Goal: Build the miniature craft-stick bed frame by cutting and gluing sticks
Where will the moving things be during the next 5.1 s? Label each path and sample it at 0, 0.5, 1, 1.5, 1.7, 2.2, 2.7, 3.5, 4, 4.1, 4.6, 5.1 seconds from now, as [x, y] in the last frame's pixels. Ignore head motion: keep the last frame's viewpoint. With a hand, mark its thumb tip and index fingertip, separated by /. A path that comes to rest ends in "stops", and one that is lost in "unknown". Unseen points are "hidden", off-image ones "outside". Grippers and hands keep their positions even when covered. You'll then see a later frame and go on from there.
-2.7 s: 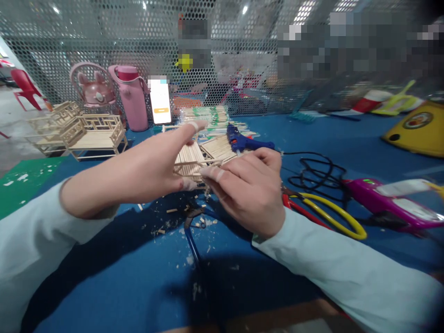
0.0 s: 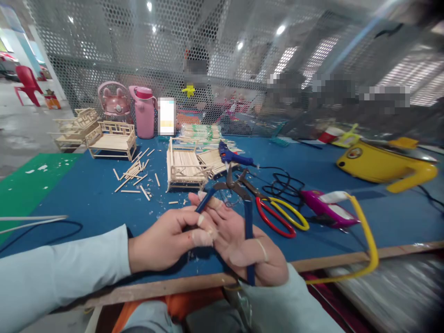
blue-handled cutting pliers: [232, 192] [234, 179] [224, 174] [217, 206] [214, 214] [212, 215] [212, 218] [212, 218] [222, 210] [218, 207] [212, 221] [212, 222]
short wooden stick piece: [212, 237] [199, 208] [200, 209] [196, 196] [197, 201] [196, 202] [197, 206] [203, 215] [199, 210] [199, 208] [200, 217] [200, 217]
left hand: [219, 232]/[207, 244] [202, 200]/[194, 226] [202, 198]/[204, 231] [197, 201]/[198, 219] [198, 205]/[198, 222] [197, 206]/[192, 225] [197, 209]/[196, 227] [198, 212]/[196, 229] [199, 212]/[195, 233] [201, 211]/[195, 233] [202, 214]/[198, 236] [203, 216]/[201, 237]
right hand: [235, 256]/[196, 195] [216, 208]/[215, 186] [204, 200]/[203, 182] [228, 237]/[210, 192] [228, 242]/[204, 198] [229, 243]/[204, 197] [227, 240]/[201, 202] [225, 238]/[204, 198] [230, 239]/[208, 193] [231, 241]/[209, 193] [226, 248]/[202, 200] [224, 249]/[200, 202]

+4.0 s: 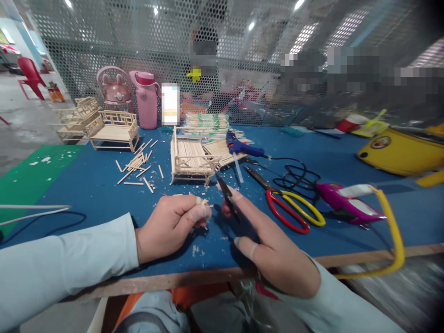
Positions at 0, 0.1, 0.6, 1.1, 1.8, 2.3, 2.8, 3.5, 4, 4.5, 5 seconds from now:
blue-handled cutting pliers: [231, 203] [226, 200] [219, 215] [219, 216] [219, 206] [220, 212] stops
red and yellow scissors: [279, 199] [279, 199] [279, 199] [279, 199] [279, 199] [272, 194] [320, 233] [225, 232] [226, 237] [250, 217] [254, 205]
short wooden stick piece: [205, 203] [205, 201] [207, 210] [206, 210] [202, 197] [200, 197] [207, 197] [206, 200] [206, 204] [208, 205] [214, 212]
left hand: [206, 205]/[201, 227] [207, 205]/[201, 227] [209, 208]/[204, 230] [210, 210]/[207, 231] [205, 198]/[203, 221] [201, 199]/[195, 219] [212, 201]/[215, 217] [208, 208]/[213, 227] [209, 208]/[214, 227] [210, 207]/[202, 233] [214, 216]/[207, 240]
right hand: [238, 234]/[215, 185] [239, 236]/[216, 186] [234, 242]/[208, 193] [232, 243]/[206, 195] [232, 222]/[216, 190] [269, 199]/[264, 191] [299, 237]/[296, 211] [214, 241]/[210, 213] [209, 242]/[204, 217] [223, 220]/[225, 207] [218, 210]/[227, 193]

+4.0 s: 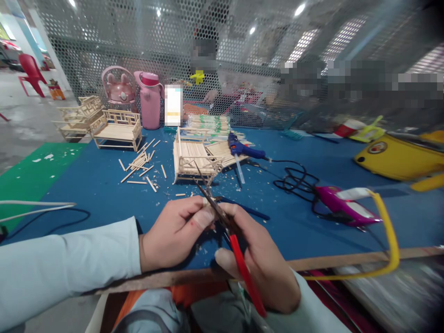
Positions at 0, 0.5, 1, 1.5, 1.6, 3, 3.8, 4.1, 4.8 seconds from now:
red and yellow scissors: [232, 236] [255, 217] [261, 205] [258, 201] [260, 201] [254, 224] [256, 244] [256, 243] [305, 215]
short wooden stick piece: [210, 204] [212, 205] [218, 213] [219, 211] [216, 206] [216, 204] [219, 212] [219, 212] [217, 216]
left hand: [213, 208]/[217, 227] [214, 207]/[206, 233] [218, 216]/[210, 240] [221, 216]/[213, 237] [219, 211]/[211, 232] [218, 209]/[209, 224] [219, 216]/[212, 230] [223, 215]/[211, 230] [222, 217]/[207, 231]
right hand: [212, 242]/[207, 218] [227, 220]/[228, 208] [222, 210]/[231, 194] [224, 203]/[232, 189] [226, 204]/[233, 190] [229, 218]/[226, 208] [243, 264]/[217, 221] [231, 238]/[224, 236] [283, 211]/[288, 202]

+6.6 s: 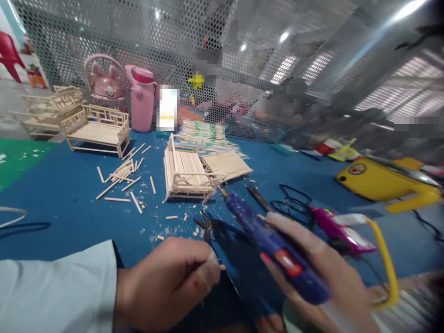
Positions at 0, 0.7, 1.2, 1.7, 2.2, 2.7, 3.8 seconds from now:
blue hot glue gun: [271, 242] [243, 226] [245, 227] [238, 174] [235, 155] [245, 158] [245, 158]
short wooden stick piece: [221, 267] [225, 266] [226, 266] [210, 231] [208, 224] [209, 217] [211, 191]
left hand: [218, 264]/[200, 289] [220, 264]/[202, 289] [223, 265]/[204, 288] [208, 231]/[199, 259] [206, 224]/[195, 248] [209, 222]/[200, 239] [199, 199]/[189, 207]
right hand: [268, 244]/[264, 211] [245, 237]/[246, 199] [247, 237]/[244, 200] unknown

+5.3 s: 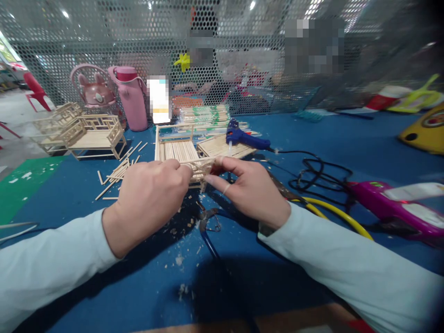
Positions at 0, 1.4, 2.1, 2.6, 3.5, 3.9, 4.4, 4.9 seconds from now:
left hand: [178, 172]/[173, 183] [185, 170]/[177, 179] [187, 171]/[179, 179] [187, 170]/[179, 177] [182, 166]/[199, 128] [186, 166]/[197, 132] [187, 166]/[198, 137] [187, 166]/[199, 139]
right hand: [207, 176]/[207, 176] [207, 174]/[211, 179] [200, 171]/[195, 137] [198, 171]/[195, 170] [198, 171]/[196, 170] [196, 173]/[194, 165] [202, 175]/[204, 169] [201, 171]/[201, 169]

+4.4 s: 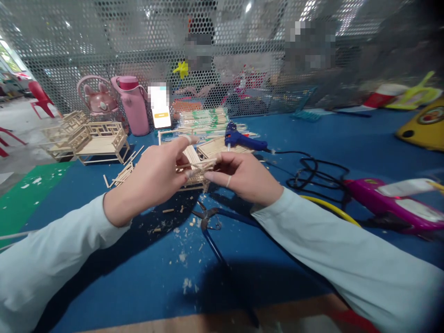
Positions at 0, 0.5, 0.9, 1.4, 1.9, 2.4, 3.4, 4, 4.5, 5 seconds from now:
blue hot glue gun: [239, 139] [239, 139] [239, 139] [239, 139] [236, 139] [266, 113] [261, 199] [254, 201] stops
right hand: [202, 177]/[204, 171] [201, 173]/[202, 171] [206, 181]/[205, 160] [255, 145]/[247, 128] [241, 150]/[241, 138] [253, 127]/[254, 127] [250, 210]/[241, 174] [248, 208]/[235, 178] unknown

